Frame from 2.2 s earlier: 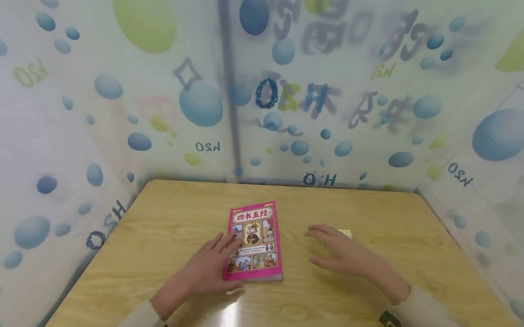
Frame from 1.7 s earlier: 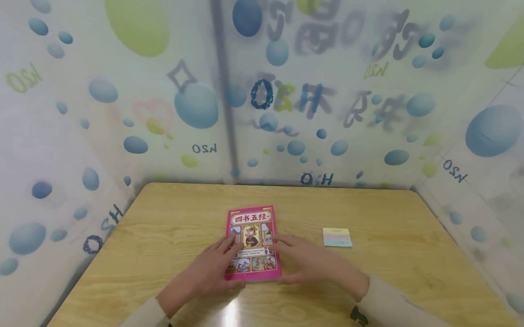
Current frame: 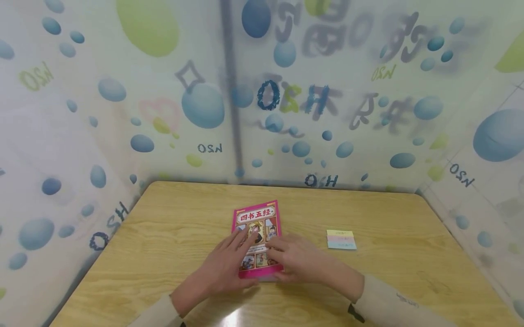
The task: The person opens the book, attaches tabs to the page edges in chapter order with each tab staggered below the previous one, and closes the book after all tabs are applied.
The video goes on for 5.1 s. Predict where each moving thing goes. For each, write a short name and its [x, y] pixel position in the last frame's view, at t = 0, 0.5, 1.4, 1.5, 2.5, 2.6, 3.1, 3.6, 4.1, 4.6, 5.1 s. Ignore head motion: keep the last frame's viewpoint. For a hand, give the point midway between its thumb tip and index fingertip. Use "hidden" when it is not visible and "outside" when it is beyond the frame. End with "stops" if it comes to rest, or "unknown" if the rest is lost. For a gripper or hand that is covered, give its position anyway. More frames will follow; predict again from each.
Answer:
pink illustrated book: [259, 241] [258, 241] [252, 243] [251, 243] [240, 239] [240, 239] [234, 241] [235, 241] [236, 240] stops
left hand: [254, 257] [250, 253] [220, 233] [218, 232] [197, 231] [199, 234] [213, 248] [216, 253] [239, 248] [259, 253] [271, 254]
right hand: [264, 267] [273, 248] [267, 272] [266, 273] [267, 266] [267, 266] [271, 266] [271, 264] [271, 262] [270, 261] [269, 257]

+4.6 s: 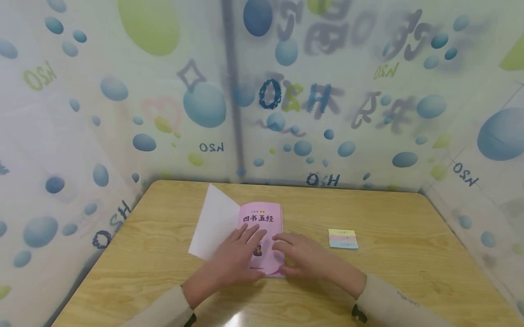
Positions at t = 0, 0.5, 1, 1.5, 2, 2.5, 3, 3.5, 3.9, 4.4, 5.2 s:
left hand: [260, 252] [272, 253] [273, 252] [265, 240] [247, 223] [220, 224] [216, 239] [220, 246] [220, 247] [221, 248] [241, 238]
right hand: [271, 260] [271, 256] [274, 257] [286, 252] [286, 255] [273, 260] [262, 267] [264, 266] [266, 266] [268, 264] [272, 254]

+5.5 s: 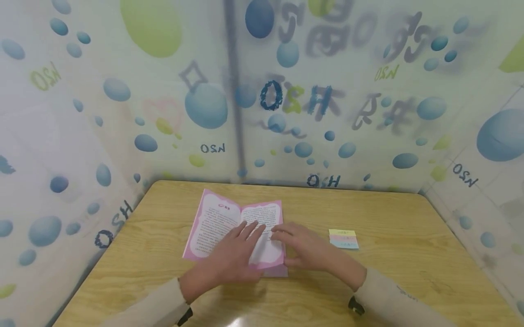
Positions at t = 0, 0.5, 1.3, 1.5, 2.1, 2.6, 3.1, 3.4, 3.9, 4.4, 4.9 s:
left hand: [259, 248] [257, 245] [227, 231] [218, 226] [203, 225] [214, 241] [221, 245] [225, 249] [226, 248] [225, 248] [235, 244]
right hand: [272, 251] [275, 244] [289, 252] [288, 254] [286, 258] [272, 257] [265, 268] [265, 267] [266, 265] [269, 263] [273, 257]

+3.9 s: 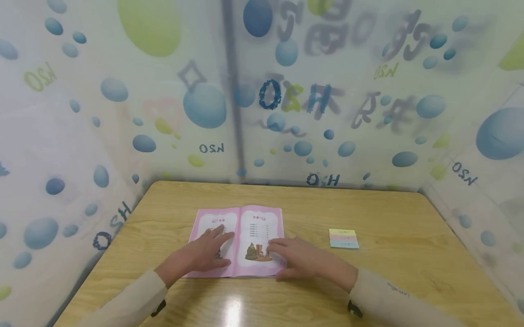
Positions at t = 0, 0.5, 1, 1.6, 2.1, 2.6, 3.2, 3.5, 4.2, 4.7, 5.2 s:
left hand: [226, 249] [225, 249] [235, 244] [257, 250] [243, 237] [223, 221] [200, 226] [203, 231] [233, 244] [235, 244] [235, 222]
right hand: [266, 265] [269, 263] [273, 257] [269, 248] [282, 239] [290, 246] [280, 259] [274, 261] [250, 271] [244, 269] [245, 267]

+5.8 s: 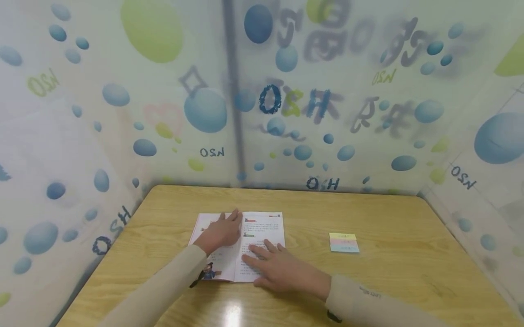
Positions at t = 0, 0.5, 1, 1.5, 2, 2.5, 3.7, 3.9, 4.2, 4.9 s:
left hand: [235, 222] [234, 235] [232, 245] [232, 252] unknown

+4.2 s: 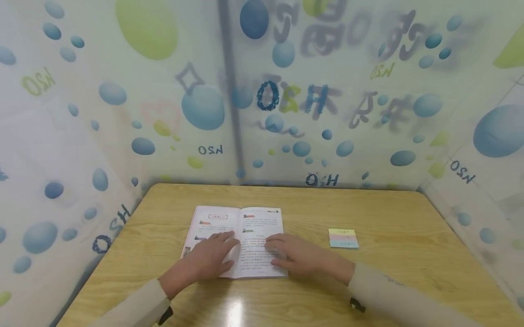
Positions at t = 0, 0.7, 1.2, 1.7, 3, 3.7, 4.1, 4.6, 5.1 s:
left hand: [232, 254] [242, 248] [241, 245] [234, 250] stops
right hand: [263, 254] [312, 226] [342, 225] [347, 230] [342, 230] stops

